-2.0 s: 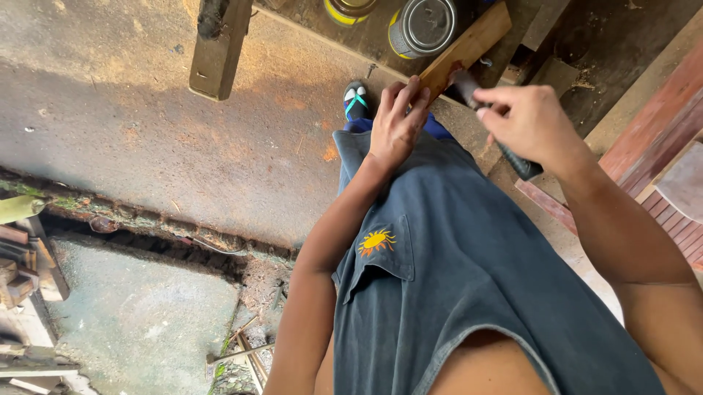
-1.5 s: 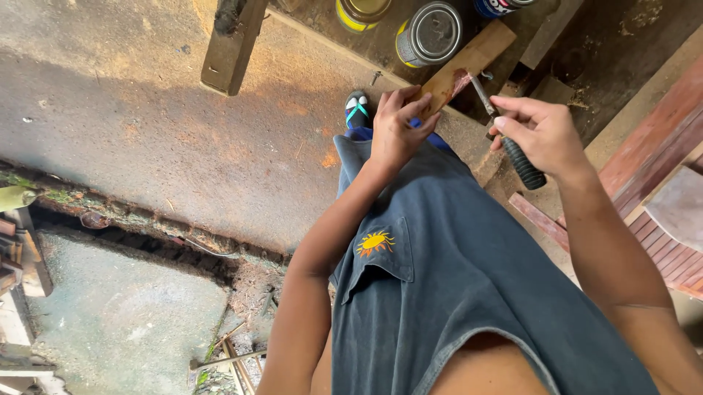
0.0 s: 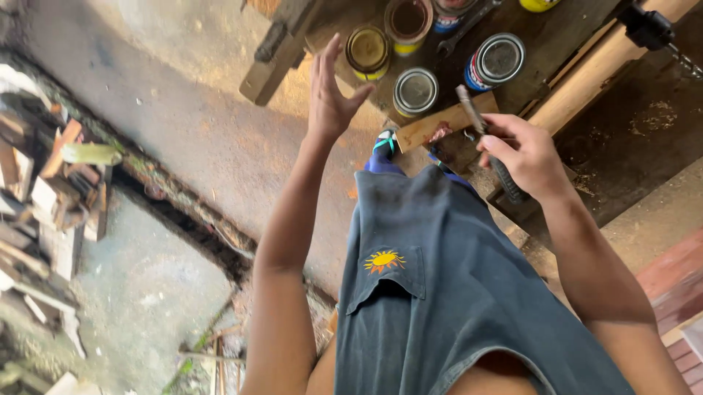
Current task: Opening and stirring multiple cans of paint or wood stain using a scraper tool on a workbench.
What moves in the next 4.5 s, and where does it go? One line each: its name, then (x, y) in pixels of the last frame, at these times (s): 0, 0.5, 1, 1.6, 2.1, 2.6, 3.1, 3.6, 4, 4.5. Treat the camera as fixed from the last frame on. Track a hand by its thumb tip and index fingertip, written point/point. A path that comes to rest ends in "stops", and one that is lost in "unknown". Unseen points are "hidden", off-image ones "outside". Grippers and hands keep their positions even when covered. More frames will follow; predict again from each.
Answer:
metal scraper with black handle: (489, 143) (403, 129) (385, 98) (383, 92) (375, 86) (372, 83) (364, 79) (362, 78) (356, 69) (364, 65)
round gold can lid: (367, 48) (358, 54) (360, 60) (362, 58) (348, 49) (349, 49) (338, 46) (326, 37) stops
yellow can of dark stain: (368, 56) (360, 63) (363, 68) (364, 66) (353, 58) (361, 60) stops
left hand: (371, 87)/(337, 40) (359, 77)/(334, 25) (356, 85)/(333, 31) (357, 84)/(338, 33) (342, 68)/(332, 12) (346, 72)/(337, 9) (333, 68)/(335, 6) (316, 54)/outside (314, 56)/outside (315, 58)/outside
right hand: (485, 142)/(477, 123) (396, 120)/(401, 99) (389, 116)/(383, 88) (384, 108)/(380, 81) (380, 102)/(376, 71) (377, 99)/(372, 68) (370, 97)/(363, 65) (365, 88)/(363, 63) (363, 80)/(353, 53) (371, 75)/(360, 50)

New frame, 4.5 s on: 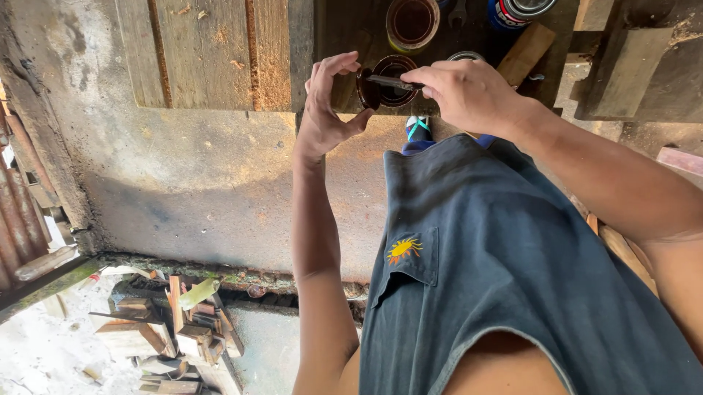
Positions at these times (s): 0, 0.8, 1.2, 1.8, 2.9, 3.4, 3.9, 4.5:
metal scraper with black handle: (417, 87) (469, 102) (440, 115) (455, 135) (595, 121) (611, 136) (596, 122) (580, 130)
round gold can lid: (367, 89) (376, 84) (370, 83) (373, 81) (394, 80) stops
left hand: (372, 115)/(354, 57) (388, 109)/(365, 50) (383, 106)/(357, 53) (387, 103)/(360, 53) (457, 121)/(461, 108) (463, 101)/(468, 90) (400, 125)/(418, 121) (359, 123)/(363, 110)
right hand: (430, 91)/(405, 77) (463, 96)/(437, 85) (435, 113)/(414, 96) (451, 133)/(430, 114) (593, 116)/(582, 102) (611, 127)/(601, 114) (596, 118)/(591, 105) (587, 120)/(579, 107)

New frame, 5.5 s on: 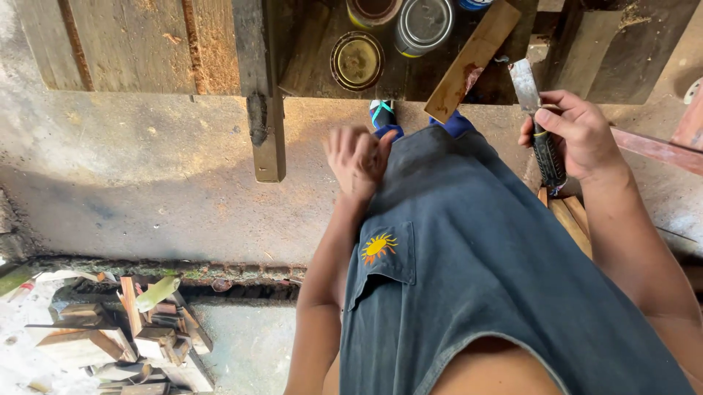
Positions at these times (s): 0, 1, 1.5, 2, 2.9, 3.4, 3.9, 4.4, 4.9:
metal scraper with black handle: (538, 123) (512, 103) (497, 113) (500, 112) (507, 113) (505, 121) (506, 119) (512, 123) (516, 118)
left hand: (392, 130)/(370, 134) (458, 120)/(436, 79) (453, 117)/(437, 80) stops
right hand: (539, 113)/(535, 100) (510, 107)/(502, 83) (498, 120)/(485, 98) (498, 113)/(487, 93) (498, 115)/(488, 91) (495, 116)/(487, 93) (498, 115)/(487, 95) (497, 115)/(489, 92) (503, 109)/(495, 86)

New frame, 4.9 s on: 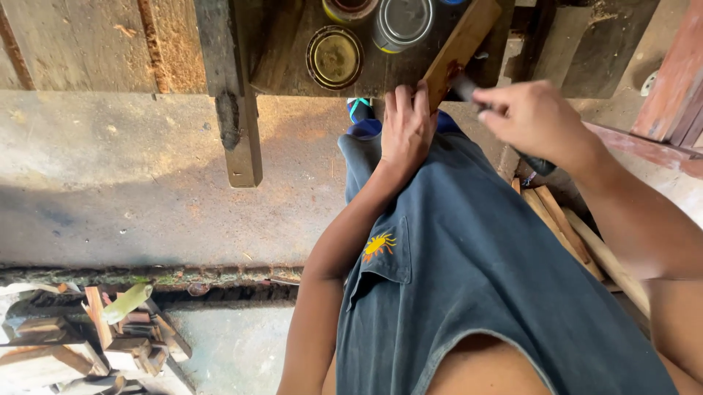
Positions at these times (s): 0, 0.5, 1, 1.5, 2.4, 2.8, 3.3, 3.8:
metal scraper with black handle: (500, 118) (498, 101) (492, 107) (497, 117) (495, 106) (500, 108) (496, 122) (504, 113)

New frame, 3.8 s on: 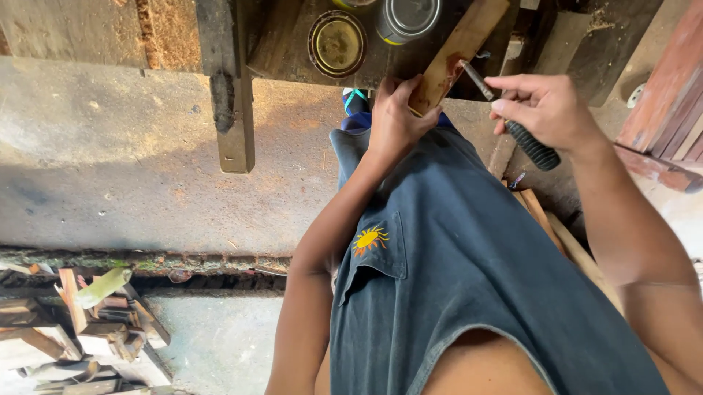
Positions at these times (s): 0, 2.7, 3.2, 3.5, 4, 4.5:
metal scraper with black handle: (505, 114) hidden hidden hidden outside outside
small wooden mixing board: (459, 55) (455, 49) (453, 51) (455, 48) (445, 60) (459, 45)
left hand: (439, 109)/(419, 75) (425, 112)/(404, 75) stops

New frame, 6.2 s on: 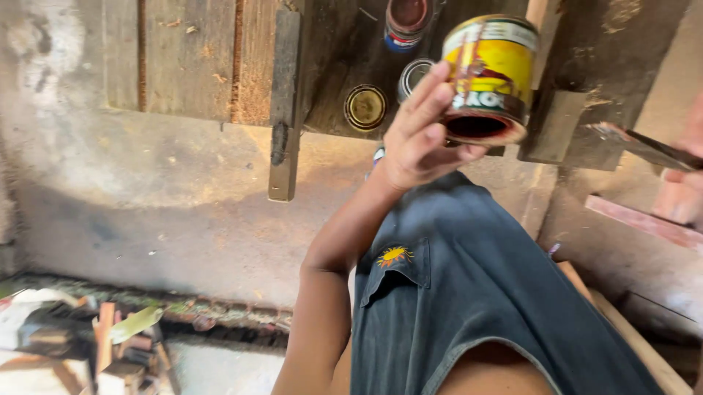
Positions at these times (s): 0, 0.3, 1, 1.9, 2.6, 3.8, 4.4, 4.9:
metal scraper with black handle: hidden hidden (602, 117) (562, 87) (516, 90) (619, 84) (623, 110) (574, 153)
open yellow can of red stain: (488, 80) (535, 78) (519, 74) (497, 67) (484, 74) (448, 69) (355, 28) (435, 61)
left hand: (478, 151)/(438, 132) (525, 154)/(480, 134) (525, 136)/(487, 101) (508, 105)/(475, 64) (493, 105)/(459, 71) (451, 98)/(406, 54) (380, 47)/(331, 0) (448, 102)/(436, 65)

